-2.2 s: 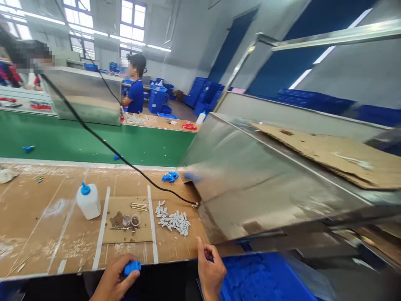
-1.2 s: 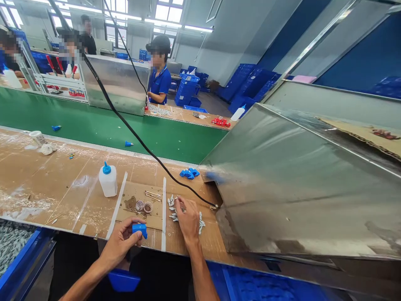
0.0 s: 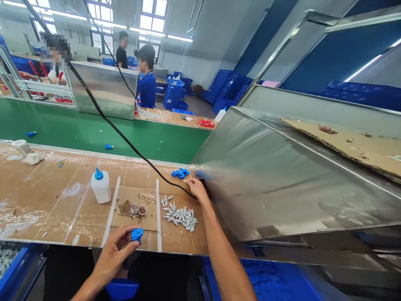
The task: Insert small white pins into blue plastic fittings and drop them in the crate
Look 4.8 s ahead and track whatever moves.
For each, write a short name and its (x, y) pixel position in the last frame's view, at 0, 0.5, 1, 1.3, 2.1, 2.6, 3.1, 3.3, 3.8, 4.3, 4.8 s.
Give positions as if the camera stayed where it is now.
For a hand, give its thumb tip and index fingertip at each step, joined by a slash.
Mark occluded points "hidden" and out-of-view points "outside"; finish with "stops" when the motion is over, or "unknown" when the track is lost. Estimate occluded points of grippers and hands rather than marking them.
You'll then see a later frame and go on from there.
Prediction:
blue plastic fitting: (137, 234) (137, 235) (136, 226) (135, 228) (128, 238) (127, 236) (125, 237) (125, 236) (124, 235) (126, 233) (124, 243)
small white pin: (186, 181) (187, 182) (163, 220) (155, 227) (142, 236) (136, 208) (131, 211) (130, 210) (138, 216) (133, 229) (132, 243)
left hand: (138, 240)/(141, 229) (138, 239)/(140, 228) (132, 229)/(139, 228) (133, 231)/(136, 218) (140, 235)/(136, 240) (128, 229)/(130, 236) (126, 229)/(128, 235) (126, 229)/(129, 235) (125, 227)/(128, 233) (129, 230)/(130, 235) (125, 248)/(129, 241)
right hand: (185, 177)/(187, 181) (186, 178)/(188, 181) (166, 221)/(164, 216) (160, 224)/(156, 223) (146, 238)/(143, 235) (140, 207)/(136, 205) (134, 209)/(131, 209) (134, 210)/(131, 210) (143, 215)/(140, 214) (138, 226)/(135, 225) (136, 246)/(132, 241)

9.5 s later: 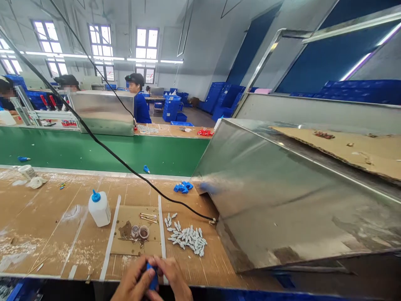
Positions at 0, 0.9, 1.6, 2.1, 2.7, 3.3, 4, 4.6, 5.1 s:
blue plastic fitting: (152, 277) (136, 274) (125, 264) (128, 267) (123, 264) (123, 273) (122, 260) (126, 256) (127, 258)
small white pin: hidden hidden (171, 238) (159, 245) (141, 232) (134, 231) (131, 233) (140, 248) (136, 253)
left hand: (154, 271)/(161, 269) (141, 276)/(144, 264) (129, 260)/(130, 253) (133, 268)/(134, 258) (128, 268)/(131, 256) (126, 260)/(127, 265) (121, 255)/(127, 253) (128, 256)/(133, 256) (129, 259)/(132, 258)

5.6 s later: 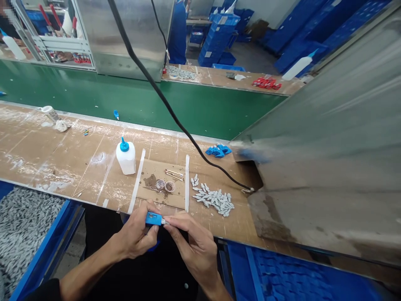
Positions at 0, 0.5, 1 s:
blue plastic fitting: (154, 219) (160, 216) (218, 147)
small white pin: (164, 221) (170, 219) (227, 144)
left hand: (156, 224)/(159, 218) (163, 223)/(166, 215) (161, 216)/(164, 223)
right hand: (168, 227)/(163, 223) (174, 224)/(170, 222) (229, 145)/(229, 144)

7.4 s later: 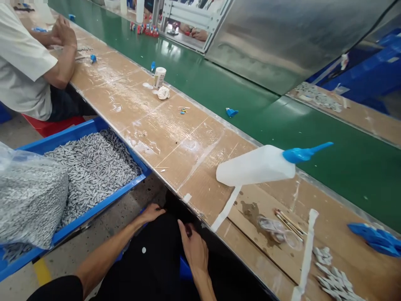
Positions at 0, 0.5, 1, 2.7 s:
left hand: (167, 209)/(163, 212) (168, 221)/(165, 219) (168, 211)/(166, 219) (176, 229)/(173, 225)
right hand: (181, 222)/(182, 228) (171, 215)/(168, 214) (183, 246)/(177, 235) unknown

